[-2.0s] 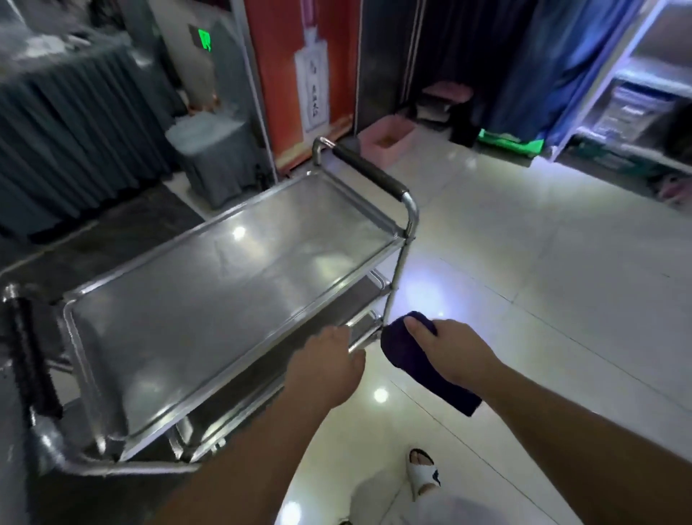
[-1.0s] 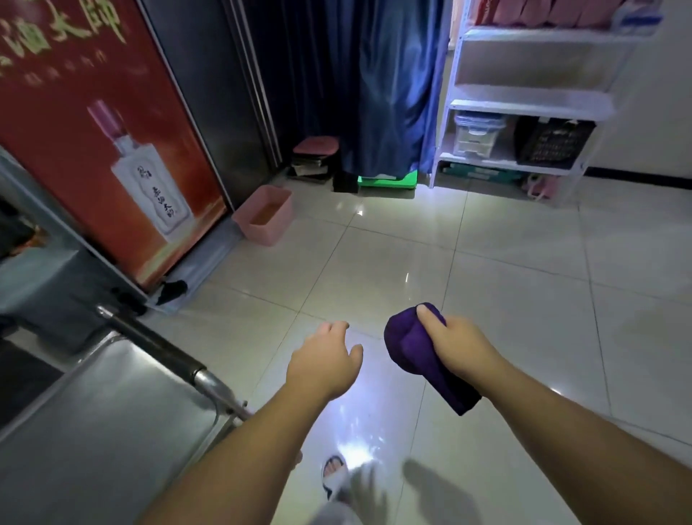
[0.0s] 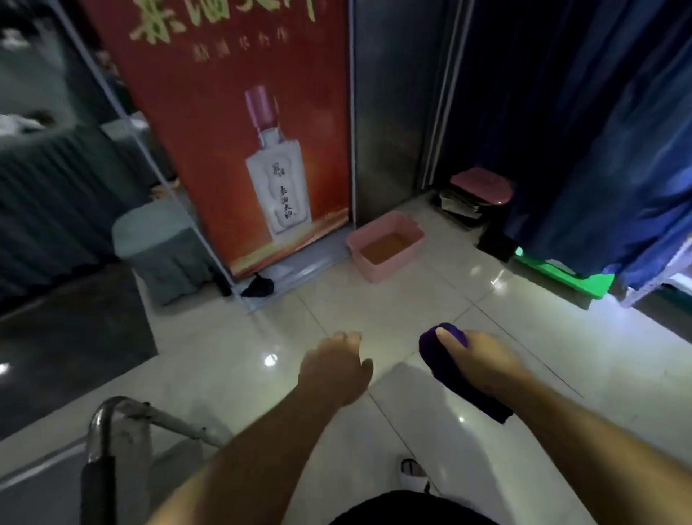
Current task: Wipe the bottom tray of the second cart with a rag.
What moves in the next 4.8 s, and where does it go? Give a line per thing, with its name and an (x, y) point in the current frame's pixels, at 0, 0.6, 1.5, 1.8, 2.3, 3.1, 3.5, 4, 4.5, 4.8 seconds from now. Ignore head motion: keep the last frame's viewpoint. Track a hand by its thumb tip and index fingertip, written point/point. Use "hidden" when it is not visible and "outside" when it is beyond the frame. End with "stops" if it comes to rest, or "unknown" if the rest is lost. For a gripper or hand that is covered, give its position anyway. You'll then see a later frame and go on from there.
purple rag: (454, 368) (278, 246) (118, 196) (51, 234) outside outside outside (27, 374) (98, 415) (140, 443)
left hand: (370, 358)/(359, 337) (227, 280)/(213, 278) (90, 235)/(76, 247) (35, 279)/(20, 297) outside outside (47, 345)/(65, 363) (93, 349)/(113, 358) (152, 391)/(166, 399) (179, 418)/(188, 427)
right hand: (440, 327)/(455, 363) (256, 232)/(280, 244) (88, 197)/(115, 196) (15, 241)/(46, 237) outside outside outside (38, 385)/(31, 379) (106, 428)/(100, 420) (145, 454)/(143, 452)

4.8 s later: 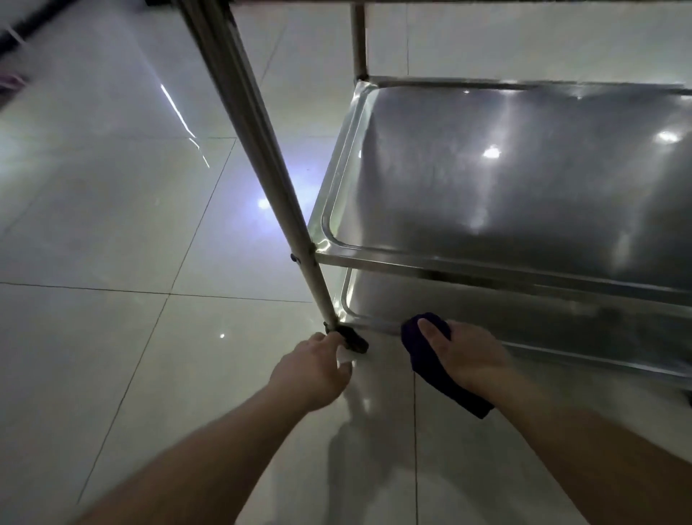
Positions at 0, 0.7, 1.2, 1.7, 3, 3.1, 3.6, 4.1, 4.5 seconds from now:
purple rag: (435, 363) (366, 293) (362, 289) (503, 279) (498, 311) (510, 313) (410, 310) (531, 332) (533, 330)
left hand: (349, 359)/(346, 338) (342, 291)/(336, 293) (331, 282)/(330, 294) (332, 282)/(334, 298) (331, 284)/(331, 296) (330, 283)/(331, 295) (330, 287)/(333, 298) (332, 290)/(340, 298) (360, 365)/(359, 368)
right hand: (421, 317)/(433, 348) (361, 286)/(369, 280) (341, 283)/(344, 263) (483, 265)/(500, 251) (470, 301)/(484, 282) (484, 302)/(500, 286) (390, 309)/(392, 285) (505, 326)/(514, 299) (506, 324)/(514, 298)

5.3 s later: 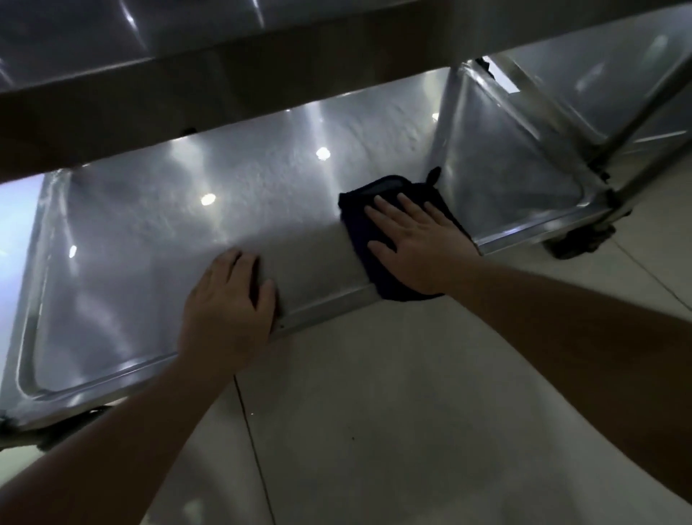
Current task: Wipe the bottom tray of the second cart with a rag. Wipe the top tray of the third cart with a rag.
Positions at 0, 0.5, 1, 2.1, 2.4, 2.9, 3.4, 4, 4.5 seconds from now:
purple rag: (402, 235) (488, 185) (345, 188) (362, 271) (540, 205) (408, 257) (307, 294) (361, 491) hidden
left hand: (265, 282)/(251, 261) (279, 288)/(254, 257) (270, 283)/(254, 256) (258, 283)/(253, 260) (253, 282)/(250, 260) (256, 281)/(251, 261) (242, 264)/(246, 261) (166, 423)/(179, 385) unknown
right hand: (372, 238)/(369, 200) (446, 174)/(462, 149) (318, 187)/(314, 159) (329, 289)/(335, 245) (498, 197)/(525, 172) (358, 277)/(393, 230) (277, 301)/(300, 299) (283, 410)/(388, 448) unknown

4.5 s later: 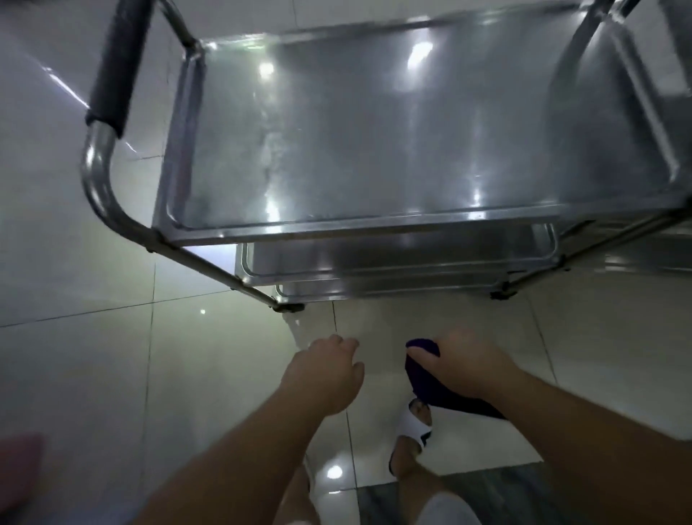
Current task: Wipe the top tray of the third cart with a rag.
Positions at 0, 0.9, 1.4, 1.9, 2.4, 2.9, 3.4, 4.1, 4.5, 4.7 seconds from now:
purple rag: (435, 381) outside hidden outside outside outside outside outside outside outside
left hand: (361, 357)/(355, 338) outside outside outside outside outside outside outside outside outside

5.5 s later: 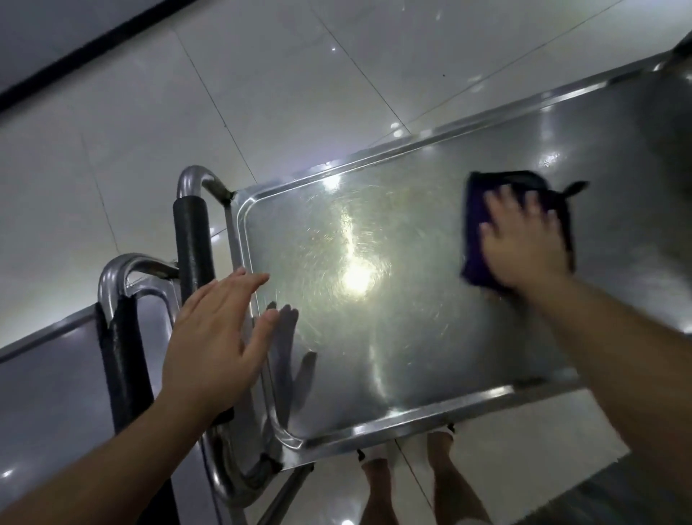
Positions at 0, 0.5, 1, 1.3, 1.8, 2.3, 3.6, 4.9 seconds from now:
purple rag: (517, 229) (334, 245) (484, 159) (435, 162) (271, 256) (319, 322) (392, 195) (565, 328)
left hand: (270, 306)/(267, 275) (279, 313)/(271, 273) (276, 315)/(268, 279) (287, 330)/(272, 284) (271, 310)/(263, 280) (277, 325)/(268, 290) (281, 310)/(257, 267) (289, 323)/(262, 275)
right hand: (488, 223)/(496, 193) (303, 244)/(309, 210) (457, 153)/(471, 126) (404, 159)/(423, 132) (250, 287)/(235, 254) (295, 351)/(282, 319) (364, 206)/(359, 176) (548, 353)/(526, 319)

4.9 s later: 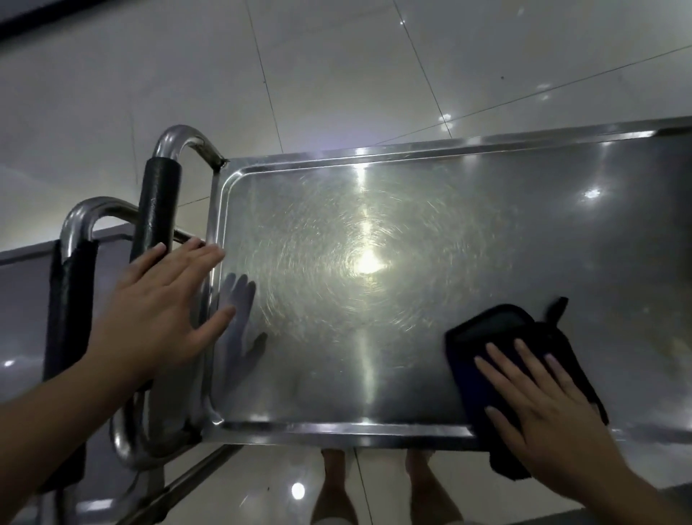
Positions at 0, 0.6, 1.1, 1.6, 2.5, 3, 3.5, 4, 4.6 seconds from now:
purple rag: (519, 384) (526, 237) (538, 372) (541, 375) outside (545, 293) (619, 227) (689, 166) (482, 182)
left hand: (231, 307)/(221, 252) (230, 298)/(213, 245) (233, 292)/(225, 243) (321, 301)/(314, 263) (463, 280)/(446, 243) (459, 277)/(444, 240) (459, 278)/(442, 243) (459, 276)/(442, 241) (459, 272)/(446, 235)
right hand: (492, 405)/(486, 363) (488, 241)/(499, 205) (504, 386)/(511, 339) (504, 389)/(505, 341) outside (517, 303)/(511, 261) (578, 217)/(600, 187) (652, 151)/(674, 120) (460, 188)/(450, 154)

